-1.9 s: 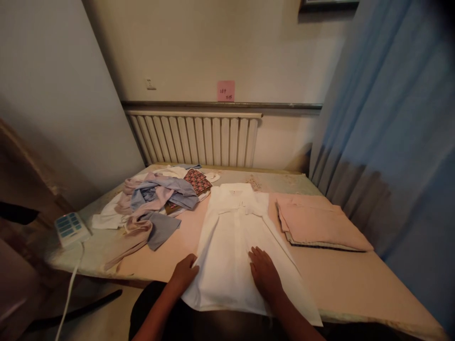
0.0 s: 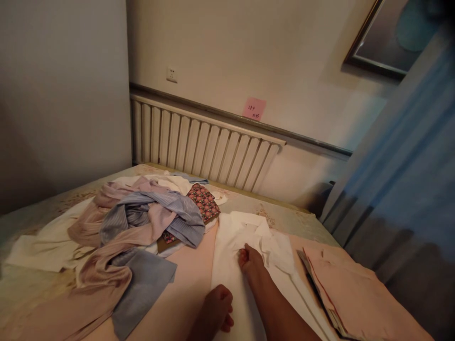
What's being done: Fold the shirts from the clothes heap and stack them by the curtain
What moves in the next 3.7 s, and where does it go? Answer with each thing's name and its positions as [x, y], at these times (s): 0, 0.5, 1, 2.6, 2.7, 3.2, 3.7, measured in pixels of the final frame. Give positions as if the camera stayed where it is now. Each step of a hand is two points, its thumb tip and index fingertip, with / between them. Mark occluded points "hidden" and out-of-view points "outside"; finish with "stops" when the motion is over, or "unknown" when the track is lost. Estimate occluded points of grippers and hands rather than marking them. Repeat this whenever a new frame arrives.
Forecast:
white collared shirt: [255, 279] [258, 281] [257, 280] [237, 262] [237, 261] [235, 266] [236, 268]

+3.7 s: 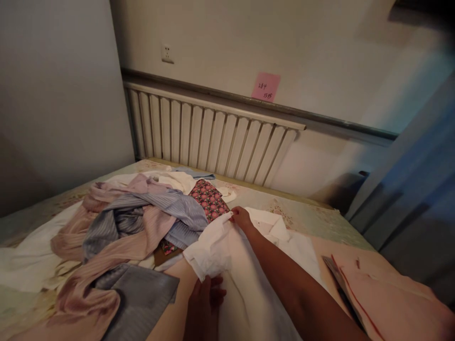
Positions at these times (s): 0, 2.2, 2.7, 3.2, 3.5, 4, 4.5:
white collared shirt: [250, 282] [266, 293] [262, 287] [257, 284] [255, 285] [266, 288] [266, 285]
left hand: [213, 271]/[216, 271] [223, 295]/[226, 289] [222, 297]/[227, 293] [225, 302]/[229, 302] [226, 315]/[229, 301] [225, 301]/[229, 298] [226, 298]/[229, 296]
right hand: [232, 216]/[231, 211] [284, 264]/[282, 256] [253, 218]/[252, 217] [235, 213]/[236, 216] [234, 213]/[234, 215] [265, 222]/[264, 224] [276, 238]/[269, 233]

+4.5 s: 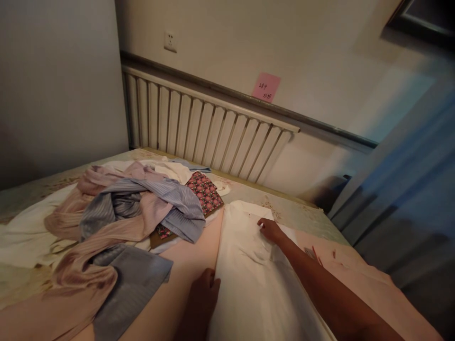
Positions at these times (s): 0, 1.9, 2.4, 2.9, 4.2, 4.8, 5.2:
white collared shirt: [252, 270] outside outside outside [282, 340] outside outside
left hand: [216, 279]/[218, 278] outside outside outside/[237, 340] outside outside outside
right hand: [264, 230]/[259, 225] outside unknown

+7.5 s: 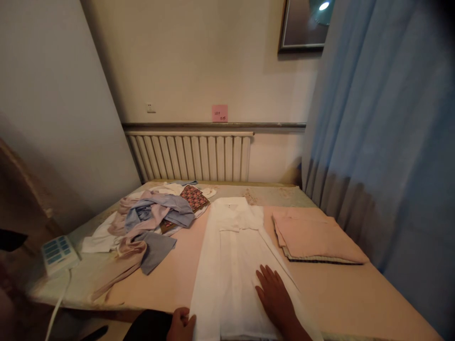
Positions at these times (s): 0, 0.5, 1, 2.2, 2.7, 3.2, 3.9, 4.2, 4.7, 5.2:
white collared shirt: [235, 262] [235, 263] [235, 263] [235, 263] [234, 257] [233, 251] [233, 251] [233, 251] [235, 247] [236, 244]
right hand: [258, 287]/[256, 273] [258, 287]/[256, 273] [258, 287]/[256, 273] [259, 287]/[256, 272] [259, 290]/[256, 275] [259, 292]/[255, 277] [268, 297]/[257, 283] [266, 295]/[256, 281] [256, 235]/[252, 224] [267, 212]/[266, 214]

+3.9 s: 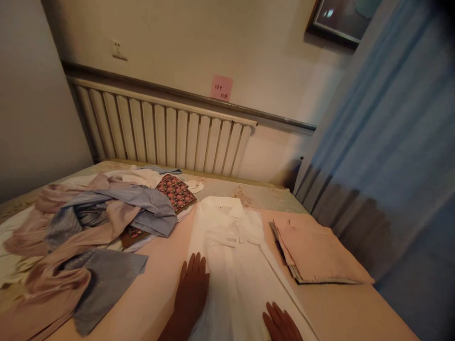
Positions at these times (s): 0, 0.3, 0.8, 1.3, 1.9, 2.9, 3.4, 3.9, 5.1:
white collared shirt: [231, 267] [231, 267] [230, 264] [232, 260] hidden [228, 257] [226, 254] [227, 259] [222, 254]
right hand: [273, 334]/[261, 316] [275, 336]/[262, 317] [260, 250]/[254, 235] [273, 221]/[270, 223] unknown

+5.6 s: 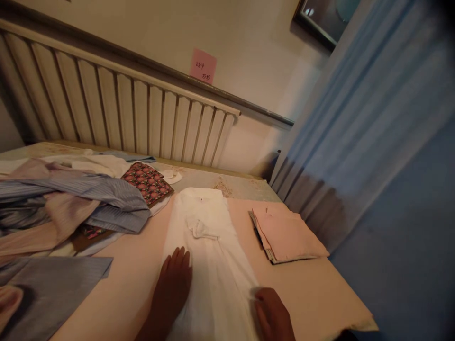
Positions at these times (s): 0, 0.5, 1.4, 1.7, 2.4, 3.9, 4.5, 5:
white collared shirt: [208, 258] [209, 269] [208, 271] [207, 272] [208, 267] [208, 263] [205, 246] [202, 249]
right hand: [257, 304]/[252, 297] outside/[257, 340] unknown

